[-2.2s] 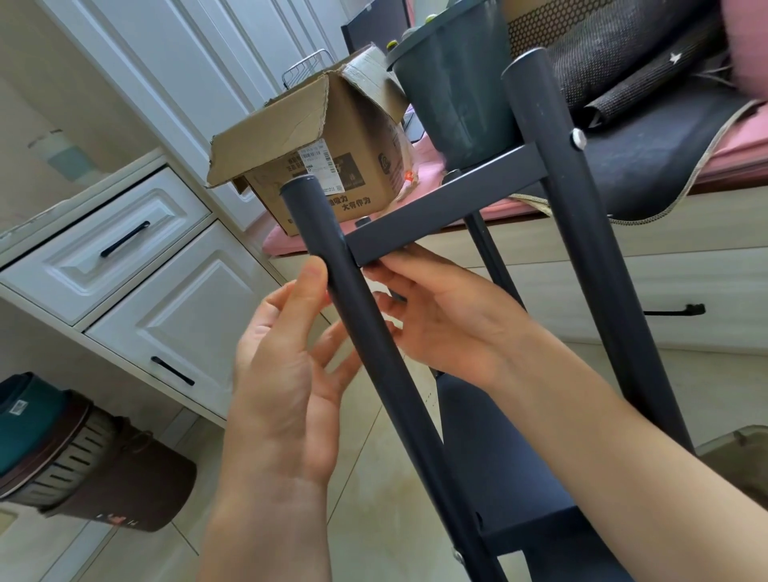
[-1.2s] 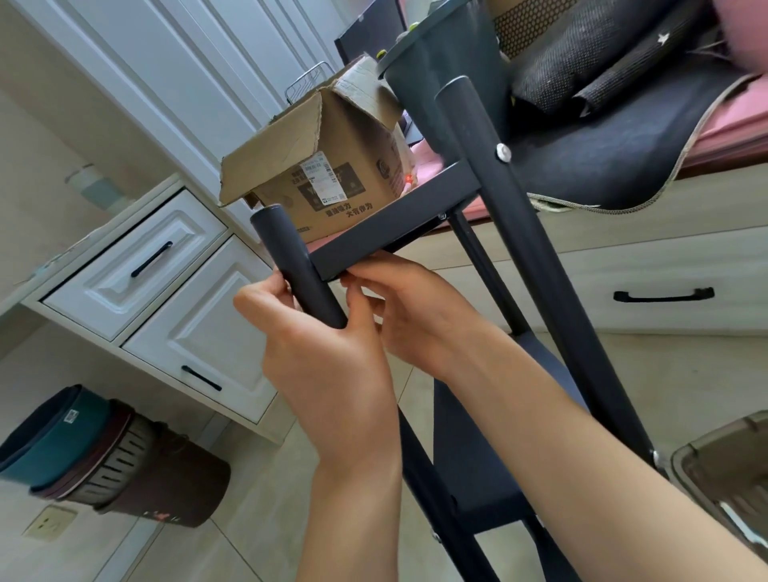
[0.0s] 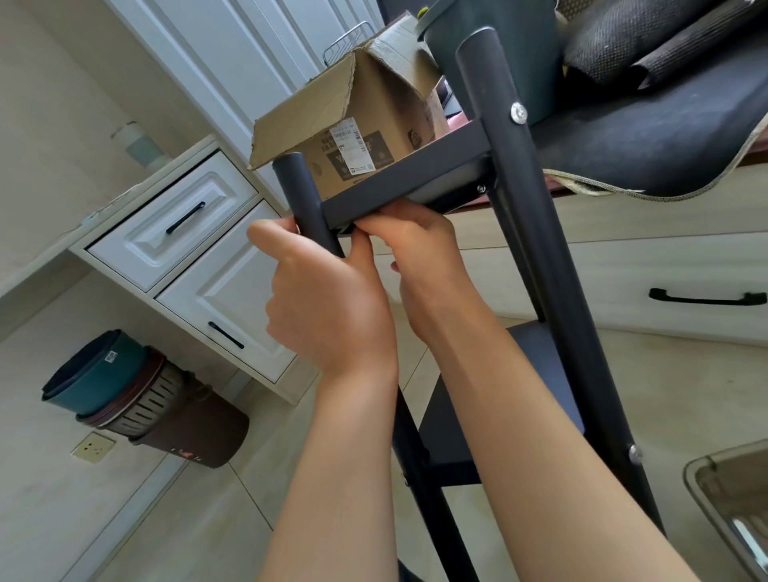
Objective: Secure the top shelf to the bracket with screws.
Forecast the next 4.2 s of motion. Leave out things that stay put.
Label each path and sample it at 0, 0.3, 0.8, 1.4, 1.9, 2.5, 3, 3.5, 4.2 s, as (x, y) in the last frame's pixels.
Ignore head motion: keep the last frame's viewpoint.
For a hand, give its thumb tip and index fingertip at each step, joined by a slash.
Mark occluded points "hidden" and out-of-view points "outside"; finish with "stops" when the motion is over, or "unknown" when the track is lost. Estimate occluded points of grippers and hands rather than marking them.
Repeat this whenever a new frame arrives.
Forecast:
black three-tier shelf rack: (462, 420) (450, 424) (446, 427) (510, 378) (439, 415) (447, 419) stops
left hand: (346, 212)/(292, 229) (333, 210)/(287, 231) (335, 211)/(314, 243) (351, 217)/(323, 241) (338, 216)/(321, 255) (356, 204)/(336, 246) (354, 208)/(335, 252) (361, 206)/(341, 246) (355, 211)/(338, 250)
right hand: (353, 217)/(353, 205) (356, 221)/(359, 219) (357, 233)/(359, 231) (389, 218)/(335, 218) (382, 218)/(339, 219) (353, 209)/(363, 208) (349, 208)/(364, 213) (356, 203)/(361, 200) (353, 208)/(360, 212)

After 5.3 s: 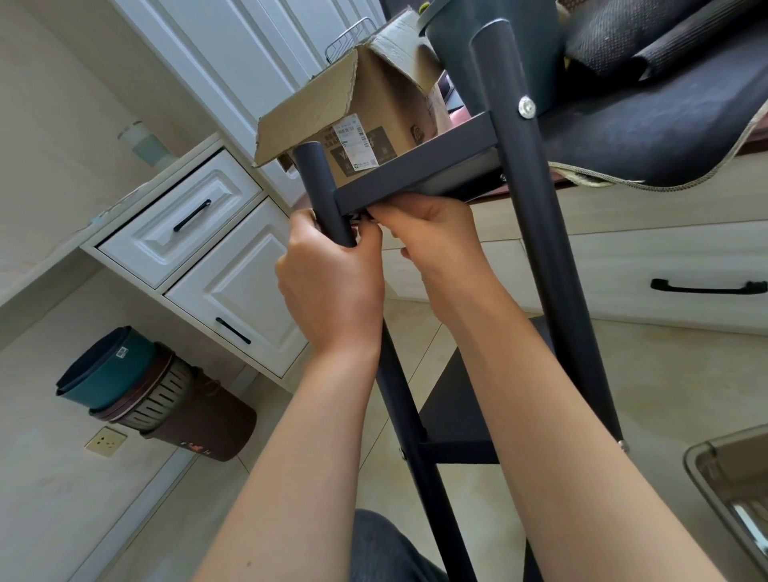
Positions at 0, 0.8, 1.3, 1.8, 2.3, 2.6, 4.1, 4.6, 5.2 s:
black three-tier shelf rack: (462, 402) (469, 409) (445, 414) (485, 373) (452, 359) (502, 401) (604, 347) (583, 366) (564, 387)
left hand: (367, 207)/(345, 226) (367, 248)/(367, 270) (337, 278)/(344, 321) (439, 297)/(434, 326) (611, 291)/(575, 296) (597, 329)/(557, 289) (614, 282)/(616, 267) (621, 282)/(622, 273) (623, 282)/(553, 253)
right hand: (365, 203)/(363, 201) (356, 172)/(351, 193) (343, 193)/(333, 220) (437, 214)/(426, 242) (554, 204)/(550, 226) (616, 196)/(574, 252) outside outside (754, 307)/outside

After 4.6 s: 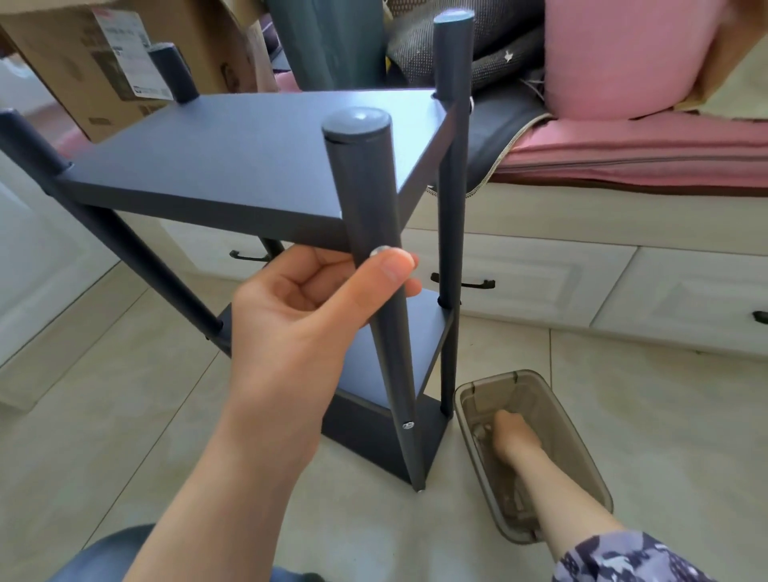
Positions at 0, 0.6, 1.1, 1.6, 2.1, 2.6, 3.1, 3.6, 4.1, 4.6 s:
black three-tier shelf rack: (360, 348) (341, 372) (318, 380) (307, 398) (292, 415) (285, 419) (291, 408) (301, 410) (288, 411) (287, 417)
small silver wrench: hidden (506, 317) (431, 254) (390, 262) (381, 269) hidden hidden hidden hidden (393, 255)
left hand: (399, 261)/(402, 254) (397, 257)/(346, 227) (360, 274)/(356, 231) (325, 300)/(343, 254) (317, 293)/(339, 248) (318, 298)/(343, 249) (314, 296)/(346, 244) (315, 290)/(347, 244) (315, 298)/(341, 242) (322, 296)/(340, 241)
right hand: (510, 433)/(501, 432) (489, 294)/(503, 309) (455, 267)/(445, 264) (384, 281)/(381, 275) (372, 286)/(370, 280) (374, 295)/(369, 281) (352, 290)/(344, 282) (348, 286)/(345, 279) (357, 286)/(356, 279) (396, 270)/(390, 258)

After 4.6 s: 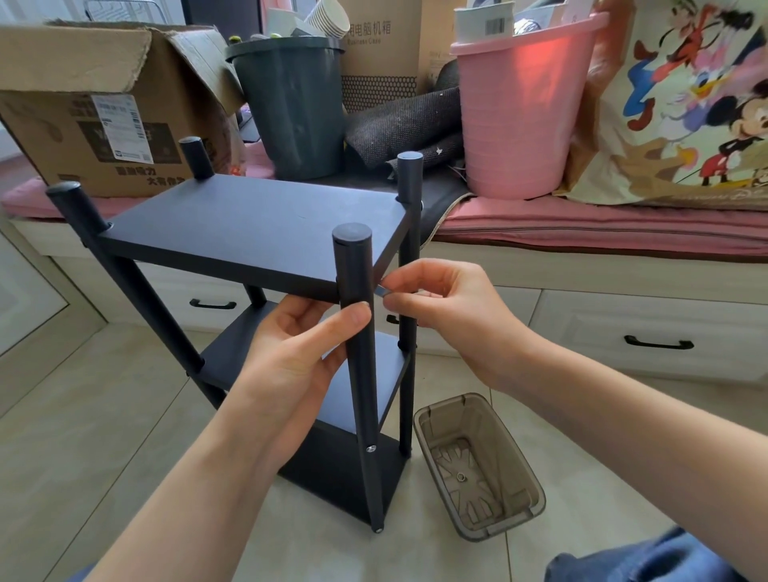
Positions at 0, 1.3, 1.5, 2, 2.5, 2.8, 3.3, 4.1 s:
small silver wrench: (382, 289) (377, 295) (378, 293) (382, 290) hidden hidden hidden (421, 281)
left hand: (357, 307)/(360, 278) (357, 306)/(364, 280) (362, 308)/(359, 279) (360, 308)/(358, 278) (366, 306)/(359, 278) (355, 307)/(353, 278) (356, 303)/(352, 281) (385, 340)/(361, 310)
right hand: (384, 300)/(380, 291) (375, 305)/(371, 294) (369, 316)/(369, 307) (384, 299)/(377, 290) (357, 310)/(360, 303) (352, 310)/(351, 302) (350, 307)/(346, 295) (423, 297)/(425, 296)

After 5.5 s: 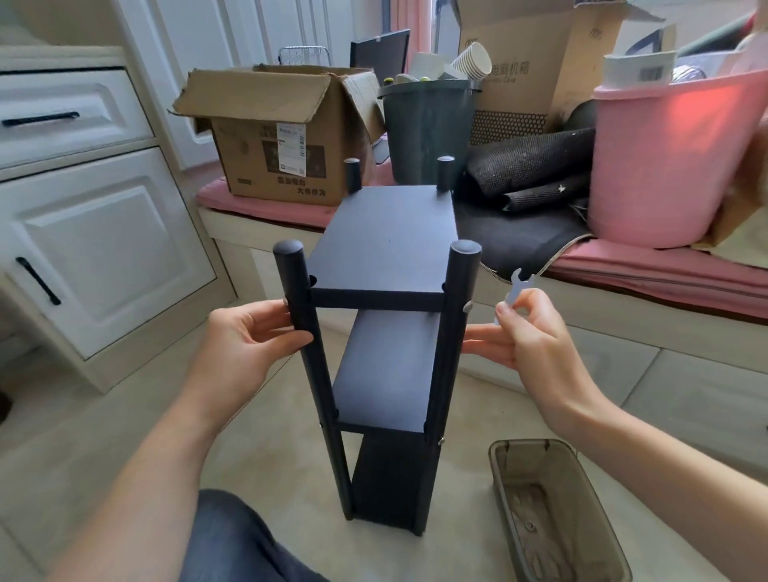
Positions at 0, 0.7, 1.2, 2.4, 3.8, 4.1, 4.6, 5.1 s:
black three-tier shelf rack: (386, 366) (400, 361) (401, 359) (419, 373) stops
small silver wrench: (512, 294) (483, 300) (446, 320) hidden (456, 320) (455, 315) (450, 319) (444, 319)
left hand: (306, 339)/(310, 305) (307, 295)/(308, 261) (347, 295)/(318, 258) (449, 323)/(418, 265) (437, 319)/(410, 268) (438, 321)/(409, 269) (436, 324)/(409, 272) (433, 323)/(406, 274)
right hand: (502, 303)/(506, 312) (469, 311)/(477, 321) (456, 335)/(456, 339) (446, 322)/(440, 314) (460, 329)/(463, 321) (457, 321)/(458, 315) (451, 322)/(452, 318) (440, 324)/(442, 320)

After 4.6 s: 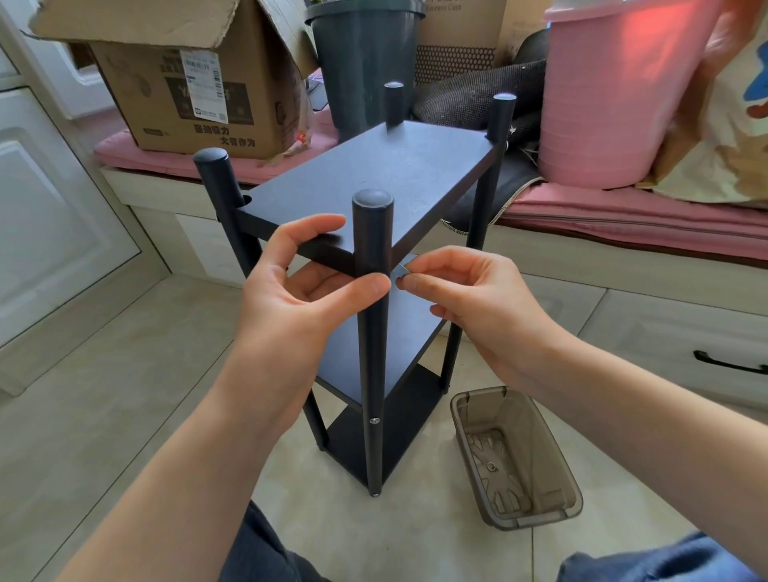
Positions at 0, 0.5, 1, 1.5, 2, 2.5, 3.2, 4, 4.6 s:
small silver wrench: (400, 274) (392, 275) (394, 272) (397, 269) (399, 266) (394, 269) (388, 273) (381, 277) (478, 204)
left hand: (381, 281)/(345, 220) (377, 280)/(342, 223) (371, 280)/(336, 220) (369, 278)/(337, 219) (369, 282)/(338, 222) (373, 280)/(340, 221) (366, 277)/(333, 218) (355, 281)/(327, 218) (380, 296)/(333, 218)
right hand: (401, 277)/(401, 272) (388, 281)/(390, 276) (364, 291)/(363, 285) (361, 288)/(359, 280) (405, 273)/(400, 259) (399, 276)/(391, 265) (368, 289)/(367, 280) (378, 296)/(382, 286) (455, 221)/(470, 230)

